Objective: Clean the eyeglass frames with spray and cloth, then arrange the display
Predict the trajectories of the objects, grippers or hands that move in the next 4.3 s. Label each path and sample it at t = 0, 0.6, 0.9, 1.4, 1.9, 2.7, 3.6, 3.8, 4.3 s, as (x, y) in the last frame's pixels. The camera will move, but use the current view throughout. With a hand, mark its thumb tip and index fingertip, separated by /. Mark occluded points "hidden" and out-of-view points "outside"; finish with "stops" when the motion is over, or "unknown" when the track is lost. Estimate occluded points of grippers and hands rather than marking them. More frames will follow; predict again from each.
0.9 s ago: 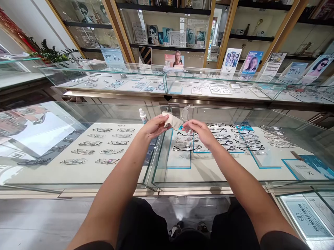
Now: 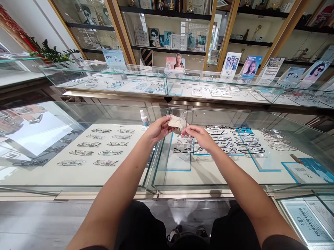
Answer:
beige cleaning cloth: (177, 123) (177, 124) (180, 124) (184, 123) (183, 123) (176, 120) (176, 119) (176, 119) (181, 120)
thin metal-frame eyeglasses: (184, 125) (180, 128) (181, 129) (183, 128) (182, 130) (178, 125) (178, 124) (177, 123) (182, 127)
left hand: (172, 117)/(173, 119) (181, 122)/(175, 122) (183, 123)/(181, 123) (185, 124)/(183, 125) (184, 125)/(182, 126) (176, 120)/(173, 117) (176, 118)/(173, 117) (179, 120)/(173, 116) (183, 122)/(179, 121)
right hand: (185, 129)/(182, 134) (182, 131)/(180, 138) (182, 132)/(180, 138) (184, 130)/(181, 137) (182, 132)/(178, 139) (193, 133)/(194, 125) (189, 130)/(192, 129) (189, 131)/(193, 129) (185, 132)/(191, 132)

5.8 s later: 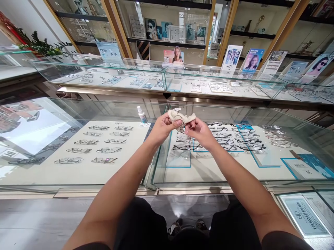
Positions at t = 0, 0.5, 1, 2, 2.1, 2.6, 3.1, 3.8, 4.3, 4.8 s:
beige cleaning cloth: (181, 117) (181, 119) (179, 117) (181, 118) (184, 116) (181, 119) (186, 124) (186, 128) (184, 128) (182, 121)
thin metal-frame eyeglasses: (181, 125) (182, 125) (181, 126) (182, 125) (184, 124) (183, 125) (194, 116) (187, 117) (186, 116) (179, 111)
left hand: (183, 123)/(181, 119) (182, 123)/(179, 119) (178, 116)/(180, 119) (180, 119)/(183, 121) (184, 123)/(185, 119) (177, 114)/(181, 121) (184, 120)/(188, 126) (190, 125)/(190, 124) (187, 122)/(187, 123) (183, 120)/(183, 121)
right hand: (182, 131)/(195, 127) (184, 132)/(192, 128) (183, 131)/(193, 130) (181, 129)/(182, 129) (183, 128)/(184, 128) (181, 131)/(182, 129) (196, 118)/(195, 119) (188, 122)/(184, 122) (190, 123)/(185, 119) (190, 125)/(192, 116)

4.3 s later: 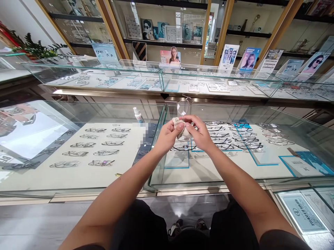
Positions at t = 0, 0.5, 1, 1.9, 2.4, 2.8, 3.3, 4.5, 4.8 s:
beige cleaning cloth: (181, 128) (178, 122) (177, 123) (180, 126) (180, 127) (181, 127) (180, 131) (176, 127) (170, 113)
thin metal-frame eyeglasses: (183, 116) (175, 112) (178, 113) (187, 119) (187, 119) (186, 117) (188, 118) (184, 128) (184, 119)
left hand: (183, 123)/(184, 123) (179, 121)/(180, 121) (180, 120)/(176, 125) (184, 126)/(181, 131) (185, 127)/(181, 132) (185, 124)/(183, 130) (185, 124)/(181, 131) (174, 116)/(177, 125) (172, 114)/(175, 117)
right hand: (186, 123)/(181, 120) (187, 126)/(189, 117) (186, 126)/(188, 123) (184, 123)/(196, 123) (186, 124)/(198, 125) (187, 122)/(200, 126) (184, 123)/(185, 126) (193, 119)/(187, 119) (190, 119)/(189, 119)

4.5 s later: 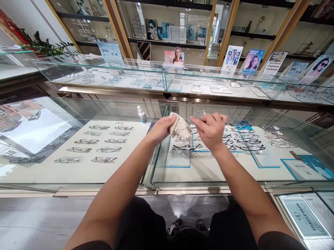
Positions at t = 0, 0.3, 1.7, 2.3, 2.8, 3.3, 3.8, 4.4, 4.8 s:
beige cleaning cloth: (180, 126) (174, 112) (189, 130) (175, 123) (165, 118) (163, 118) (162, 121) stops
thin metal-frame eyeglasses: (187, 127) (187, 119) (193, 120) (196, 115) (198, 114) (201, 112) (205, 115) (191, 112) (189, 109)
left hand: (178, 115)/(179, 124) (176, 113)/(178, 117) (190, 128)/(190, 131) (173, 111)/(174, 119) (161, 108)/(162, 110) (169, 119)/(161, 110) (193, 132)/(194, 126) (178, 117)/(178, 116) (174, 115)/(172, 114)
right hand: (196, 119)/(190, 118) (193, 119)/(192, 119) (191, 120)/(191, 121) (196, 117)/(195, 118) (198, 115)/(198, 118) (202, 112)/(202, 114) (205, 111)/(204, 112) (206, 110)/(201, 113) (204, 111)/(203, 104)

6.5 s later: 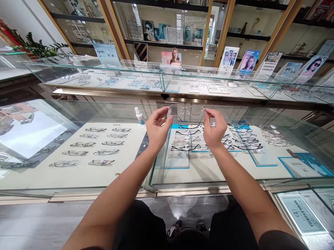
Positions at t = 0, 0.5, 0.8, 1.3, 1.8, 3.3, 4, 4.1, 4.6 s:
right hand: (207, 114)/(202, 111) (194, 117)/(197, 110) stops

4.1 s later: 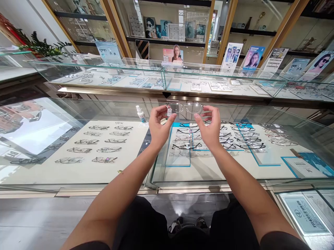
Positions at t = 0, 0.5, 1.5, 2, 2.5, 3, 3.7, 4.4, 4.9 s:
right hand: (195, 115)/(202, 109) (195, 115)/(200, 110) (194, 115)/(202, 111) (195, 115)/(201, 111) (195, 116)/(201, 110) (194, 117)/(202, 109) (200, 112)/(201, 111) stops

